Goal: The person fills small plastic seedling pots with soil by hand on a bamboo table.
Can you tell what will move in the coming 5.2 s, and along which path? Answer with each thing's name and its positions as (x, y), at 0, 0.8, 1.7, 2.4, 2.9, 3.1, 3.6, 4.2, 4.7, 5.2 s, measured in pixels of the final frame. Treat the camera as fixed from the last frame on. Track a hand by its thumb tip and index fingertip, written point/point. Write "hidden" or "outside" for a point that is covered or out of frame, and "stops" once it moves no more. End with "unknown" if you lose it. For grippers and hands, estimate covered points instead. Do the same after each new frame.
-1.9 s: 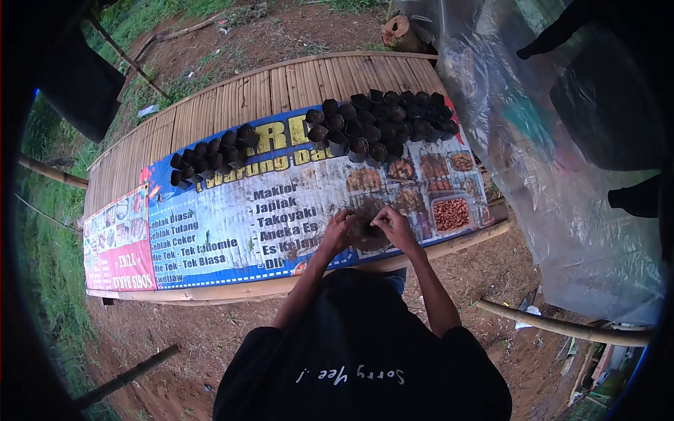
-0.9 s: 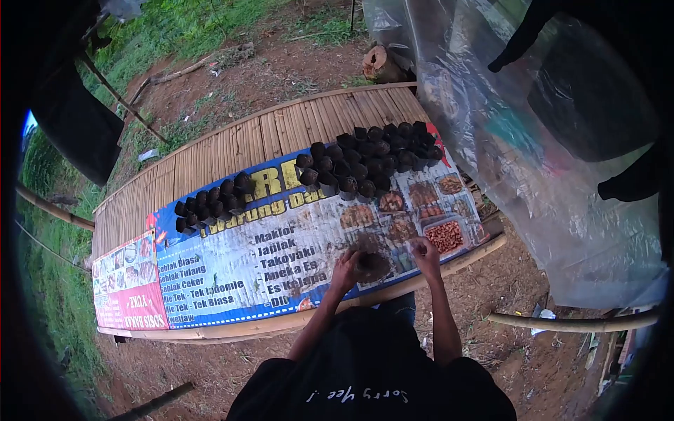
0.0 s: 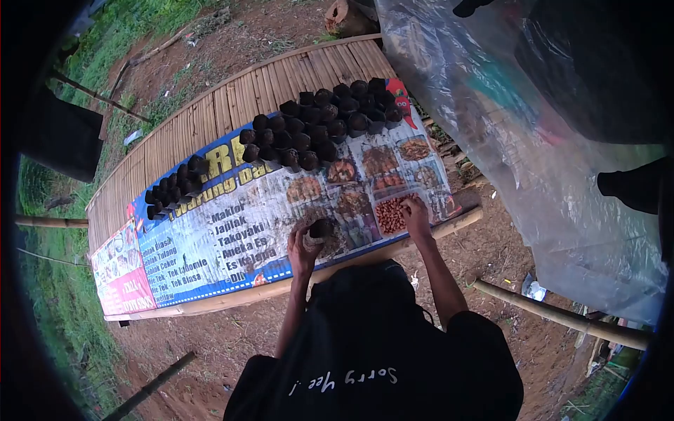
left hand: (322, 244)/(308, 228) (305, 232)/(292, 223) (298, 239)/(288, 231) (303, 239)/(295, 227) (304, 238)/(296, 227) (305, 238)/(296, 226) (304, 237)/(296, 226) (307, 237)/(300, 225) (303, 238)/(298, 235) (304, 236)/(303, 233)
right hand: (404, 209)/(405, 201) (375, 207)/(374, 204) (322, 229)/(322, 225) (319, 227)/(319, 227) (320, 220)/(324, 207) (322, 229)/(325, 215) (323, 231)/(321, 217) (324, 230)/(320, 218) (322, 220)/(330, 214) (317, 224)/(321, 223)

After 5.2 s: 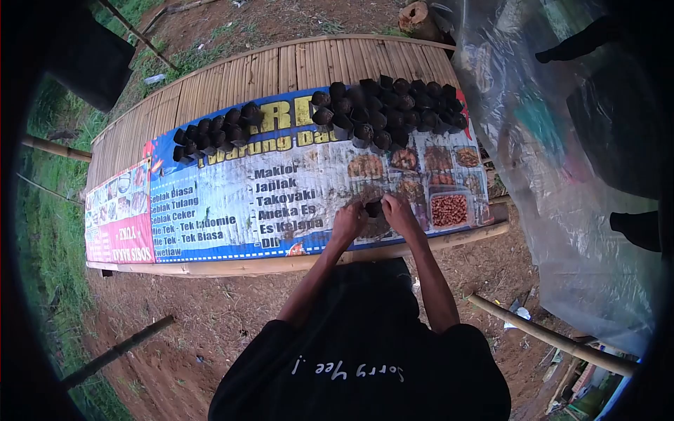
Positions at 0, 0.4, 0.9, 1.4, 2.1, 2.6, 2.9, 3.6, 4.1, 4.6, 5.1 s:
left hand: (364, 212)/(362, 209) (364, 211)/(361, 208) (369, 208)/(367, 205) (373, 209)/(366, 211) (371, 204)/(366, 202) (373, 205)/(367, 205) (371, 202)/(367, 201) (375, 206)/(367, 206) (375, 206)/(371, 203) (372, 202)/(367, 200) (371, 200)/(362, 204)

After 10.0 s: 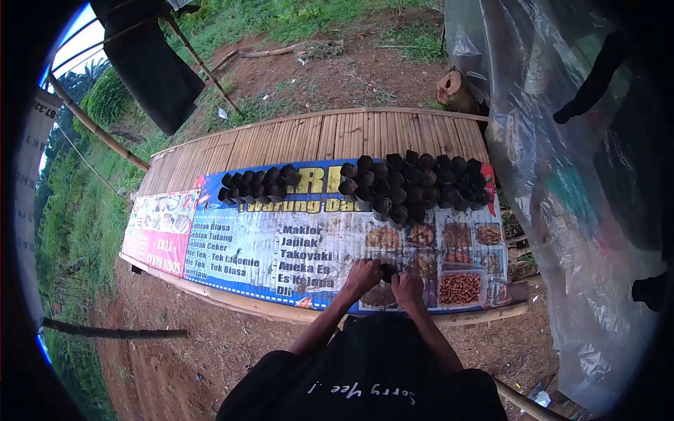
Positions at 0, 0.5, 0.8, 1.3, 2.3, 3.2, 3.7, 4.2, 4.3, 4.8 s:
right hand: (395, 274)/(398, 280) (392, 274)/(397, 280) (393, 269)/(402, 273) (394, 274)/(398, 278) (391, 273)/(399, 279) (397, 270)/(400, 276) (396, 271)/(399, 276) (394, 275)/(397, 282) (397, 273)/(401, 282) (400, 266)/(405, 268)

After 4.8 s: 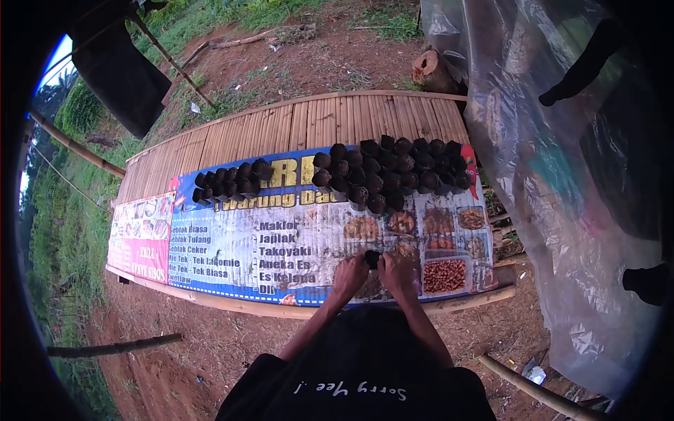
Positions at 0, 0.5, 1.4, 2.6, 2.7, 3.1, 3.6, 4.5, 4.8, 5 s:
right hand: (380, 258)/(387, 260) (384, 263)/(389, 264) (378, 258)/(384, 259) (375, 263)/(383, 263) (376, 264)/(383, 264) (380, 267)/(385, 271) (374, 265)/(384, 269) (377, 266)/(382, 271) (373, 268)/(379, 275) (378, 259)/(386, 265)

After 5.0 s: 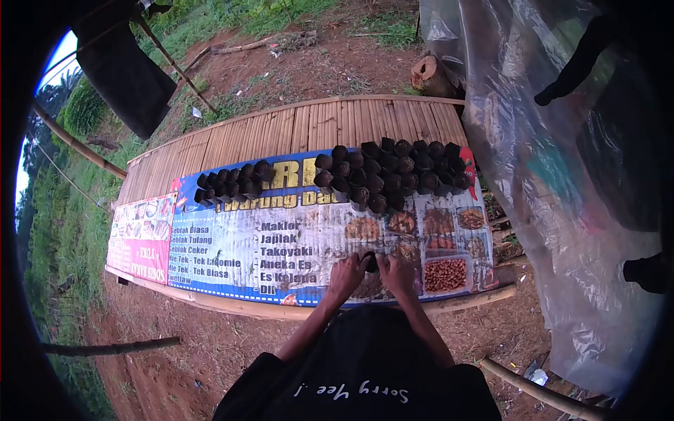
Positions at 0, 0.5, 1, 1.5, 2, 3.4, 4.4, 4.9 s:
small black plastic seedling pot: (370, 262) (369, 263) (370, 263) (368, 265) (369, 269) (362, 270) (358, 272) (356, 271)
left hand: (366, 260)/(358, 261) (361, 266)/(358, 262) (360, 262)/(357, 260) (363, 263)/(355, 267) (359, 266)/(357, 265) (352, 268)/(349, 270) (349, 267)/(346, 265) (346, 270)/(345, 264)
right hand: (379, 257)/(387, 264) (378, 263)/(383, 265) (377, 266)/(381, 270) (378, 260)/(388, 266) (377, 268)/(383, 269) (371, 270)/(377, 272) (365, 276)/(370, 281) (364, 273)/(369, 276)

